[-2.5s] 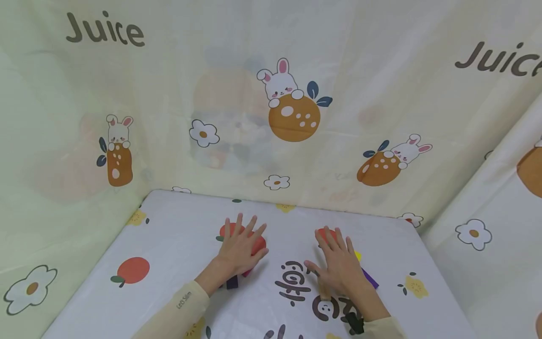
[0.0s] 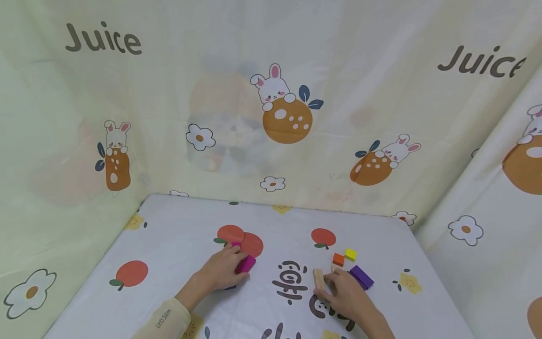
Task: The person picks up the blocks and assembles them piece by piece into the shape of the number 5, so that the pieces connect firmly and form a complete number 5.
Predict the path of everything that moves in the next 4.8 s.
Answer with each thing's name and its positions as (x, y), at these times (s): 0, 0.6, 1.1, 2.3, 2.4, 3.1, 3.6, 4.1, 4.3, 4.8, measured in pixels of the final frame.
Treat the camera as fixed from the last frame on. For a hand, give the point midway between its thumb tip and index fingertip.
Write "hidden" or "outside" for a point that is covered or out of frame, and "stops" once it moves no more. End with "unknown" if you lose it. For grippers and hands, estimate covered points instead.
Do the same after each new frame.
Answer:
magenta rectangular block: (246, 266) (247, 266) (248, 267) (258, 265) (259, 265) (266, 264) (272, 264) (276, 263) stops
plain wooden block: (318, 280) (319, 280) (318, 280) (304, 271) (303, 270) (298, 263) (294, 259) stops
left hand: (258, 263) (257, 263) (257, 264) (264, 270) (265, 270) (272, 270) (280, 266) (284, 261) (284, 262) (284, 257)
right hand: (325, 282) (325, 287) (325, 287) (319, 273) (318, 271) (314, 262) (310, 258) (307, 257) stops

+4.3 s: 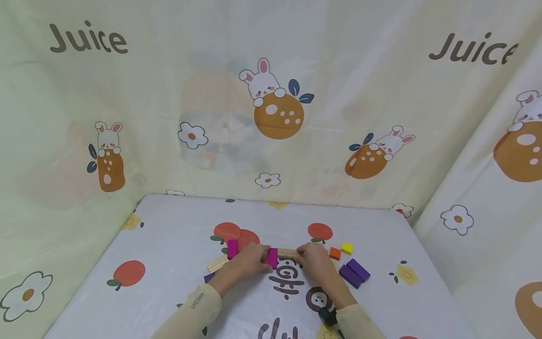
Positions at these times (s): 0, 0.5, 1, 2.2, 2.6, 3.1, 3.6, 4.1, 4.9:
left hand: (280, 257) (280, 253) (281, 251) (257, 244) (249, 244) stops
right hand: (304, 252) (303, 250) (303, 249) (326, 252) (332, 257) (338, 266) (339, 273) stops

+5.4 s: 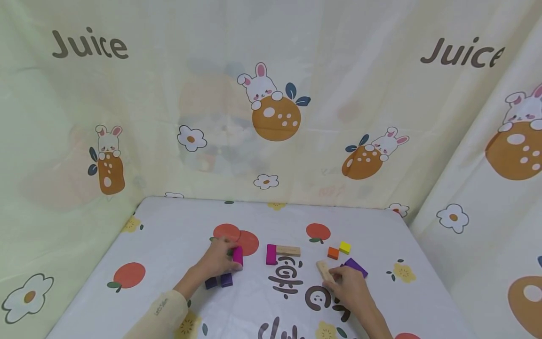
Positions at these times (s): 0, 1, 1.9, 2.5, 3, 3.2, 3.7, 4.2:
magenta rectangular block: (238, 256) (250, 270) (253, 273) (258, 275) (264, 277) (267, 276) stops
plain wooden block: (325, 272) (314, 275) (312, 275) (310, 276) (306, 276) (304, 276) (298, 278) (293, 278)
left hand: (251, 253) (263, 268) (261, 266) (266, 272) (272, 274) (275, 273) (278, 272) (278, 277)
right hand: (333, 274) (324, 276) (332, 274) (328, 274) (322, 273) (320, 273) (313, 275) (307, 274)

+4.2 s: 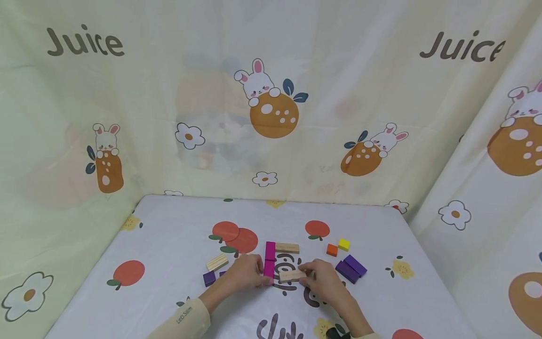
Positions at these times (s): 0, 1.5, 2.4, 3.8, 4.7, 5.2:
left hand: (277, 274) (278, 276) (276, 253) (284, 273) stops
right hand: (306, 272) (302, 269) (319, 260) (342, 249) stops

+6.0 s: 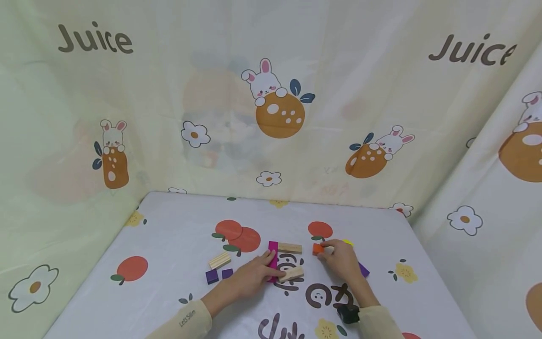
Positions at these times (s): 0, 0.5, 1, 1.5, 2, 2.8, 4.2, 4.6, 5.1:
orange cube: (318, 250) (310, 250) stops
yellow cube: (349, 242) (349, 242) (349, 242) (349, 242) (348, 243) (347, 245) (330, 247) (319, 257) (313, 268)
right hand: (327, 248) (319, 248) (316, 248) (316, 248) (334, 240) (355, 243) (338, 246) (328, 255) (320, 266)

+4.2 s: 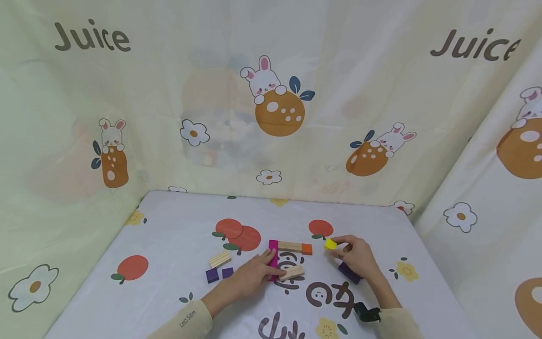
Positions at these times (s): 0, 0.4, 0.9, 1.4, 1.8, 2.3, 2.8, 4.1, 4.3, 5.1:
yellow cube: (330, 246) (320, 256) (313, 267) stops
right hand: (339, 245) (329, 254) (320, 265) (317, 266) (317, 268) (319, 264) (342, 260) (370, 268) (370, 268) (371, 262)

